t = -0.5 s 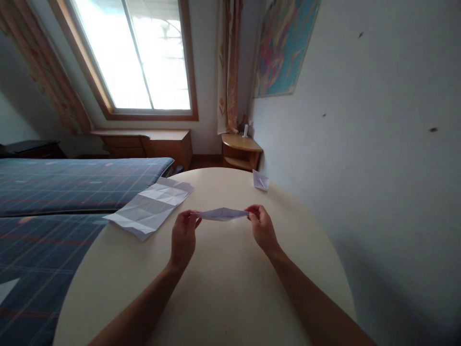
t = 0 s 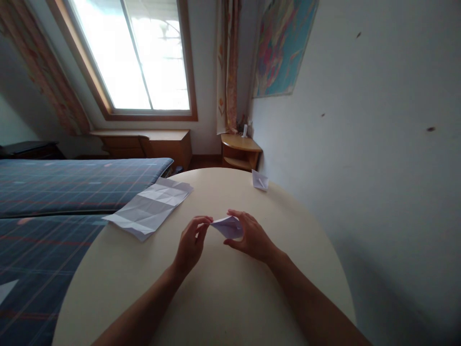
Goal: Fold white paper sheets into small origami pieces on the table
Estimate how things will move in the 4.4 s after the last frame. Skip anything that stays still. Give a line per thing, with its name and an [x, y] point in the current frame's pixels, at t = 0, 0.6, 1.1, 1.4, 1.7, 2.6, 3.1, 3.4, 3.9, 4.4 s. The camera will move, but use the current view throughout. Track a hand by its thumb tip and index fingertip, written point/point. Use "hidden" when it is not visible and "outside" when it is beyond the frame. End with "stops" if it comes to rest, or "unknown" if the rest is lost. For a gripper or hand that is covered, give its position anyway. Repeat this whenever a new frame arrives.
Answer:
white origami paper boat: [228, 227] [224, 224] [215, 222] [214, 221] [219, 221] [225, 245] [227, 248] [222, 241] [217, 236] [224, 238]
left hand: [207, 224]/[210, 223] [202, 219]/[203, 218] [225, 231]/[225, 224] [224, 230]/[227, 226] [223, 228]/[224, 222] [221, 233]/[219, 237] [223, 231]/[222, 234] [217, 226]/[215, 228] [212, 223]/[211, 229] [220, 227]/[214, 222]
right hand: [225, 243]/[227, 212] [230, 229]/[227, 225] [225, 231]/[221, 229] [221, 237]/[217, 227] [223, 233]/[222, 218] [223, 231]/[223, 220] [223, 235]/[223, 220] [225, 240]/[220, 228] [225, 236]/[223, 230] [225, 231]/[222, 228]

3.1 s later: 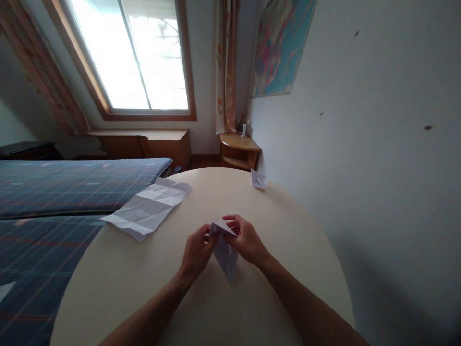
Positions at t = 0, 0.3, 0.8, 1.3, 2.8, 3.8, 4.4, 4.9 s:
white origami paper boat: [225, 248] [220, 241] [216, 236] [222, 238] [221, 237] [227, 231] [222, 231] [221, 228]
left hand: [221, 230]/[220, 234] [215, 225]/[213, 227] [210, 223]/[209, 229] [218, 227]/[213, 222] [214, 226]/[204, 219] [210, 234]/[210, 223] [203, 230]/[208, 223] [202, 224]/[208, 221]
right hand: [222, 235]/[221, 220] [223, 240]/[219, 228] [224, 235]/[221, 229] [224, 230]/[220, 228] [230, 247]/[227, 229] [242, 226]/[237, 219] [239, 228]/[237, 229] [240, 231]/[239, 231]

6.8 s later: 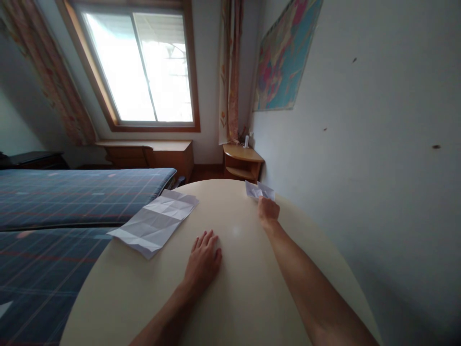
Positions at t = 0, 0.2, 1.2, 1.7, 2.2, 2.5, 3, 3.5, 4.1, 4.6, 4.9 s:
creased white paper sheet: [155, 222] [155, 222] [155, 222] [156, 218] [157, 217] [157, 216] [199, 216] [254, 244] [240, 257] stops
left hand: [216, 250]/[218, 238] [216, 250]/[218, 238] [192, 239]/[192, 229] [171, 235]/[166, 228] [169, 232]/[165, 233] [166, 229]/[163, 234] [205, 236]/[207, 234] [238, 277]/[236, 283] [216, 255]/[220, 241] [221, 255]/[221, 237] [222, 255]/[222, 237]
right hand: [261, 200]/[260, 203] [258, 200]/[260, 202] [252, 229]/[253, 218] [252, 236]/[254, 226] [253, 236]/[253, 228] [252, 236]/[252, 228] [255, 229]/[254, 221] [236, 246]/[236, 231] [224, 265]/[220, 246] [241, 243]/[243, 228] [240, 242]/[242, 228]

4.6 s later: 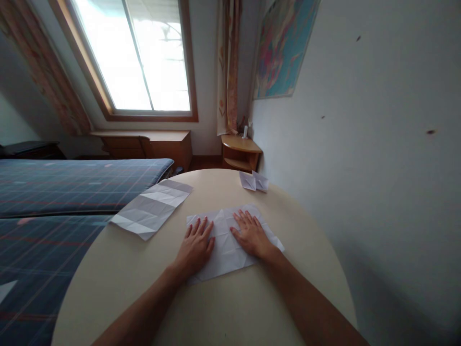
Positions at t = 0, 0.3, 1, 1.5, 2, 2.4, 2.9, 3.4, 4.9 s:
creased white paper sheet: [230, 242] [230, 242] [229, 243] [221, 233] [220, 234] [220, 234] [219, 235] [220, 236] [224, 240]
left hand: [212, 238]/[213, 223] [213, 238]/[214, 223] [214, 240]/[215, 224] [204, 232]/[198, 218] [207, 234]/[205, 219] [207, 234]/[204, 219] [202, 231]/[197, 217] [200, 233]/[199, 218] [209, 242]/[205, 226]
right hand: [232, 228]/[235, 214] [231, 227]/[234, 214] [241, 218]/[245, 207] [210, 244]/[213, 225] [234, 226]/[242, 212] [220, 233]/[223, 216] [229, 228]/[238, 213] [227, 228]/[230, 213] [237, 224]/[245, 211]

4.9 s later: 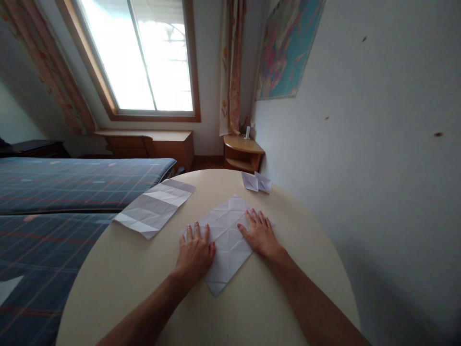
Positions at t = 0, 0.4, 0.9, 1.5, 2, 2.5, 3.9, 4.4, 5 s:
creased white paper sheet: [226, 240] [225, 238] [225, 239] [225, 239] [221, 242] [218, 233] [229, 240] stops
left hand: [212, 242]/[207, 226] [211, 243]/[209, 225] [215, 243]/[213, 226] [217, 242]/[210, 221] [202, 218]/[193, 203] [188, 213]/[187, 213] [218, 242]/[220, 226] stops
right hand: [239, 224]/[247, 212] [232, 229]/[240, 216] [230, 233]/[236, 218] [231, 234]/[230, 223] [235, 225]/[229, 230] [243, 216]/[245, 201] [225, 237]/[223, 222] [230, 231]/[229, 216] [230, 230]/[233, 214]

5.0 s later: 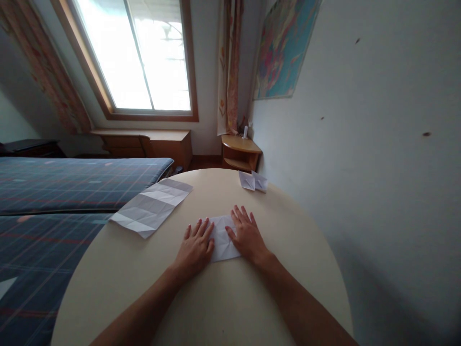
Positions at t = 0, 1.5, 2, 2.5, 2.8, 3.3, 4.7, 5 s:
creased white paper sheet: [224, 238] [226, 236] [224, 237] [219, 242] [216, 246] [215, 245] [215, 227] [214, 228]
left hand: [211, 240]/[214, 224] [212, 241]/[216, 226] [209, 235]/[200, 216] [210, 235]/[207, 216] [208, 233]/[208, 218] [207, 231]/[208, 218] [200, 215]/[196, 215] [197, 214]/[196, 213]
right hand: [227, 228]/[230, 212] [235, 225]/[241, 213] [234, 228]/[242, 213] [225, 235]/[230, 216] [221, 243]/[226, 218] [228, 228]/[228, 210] [235, 212]/[240, 207] [229, 222]/[241, 202]

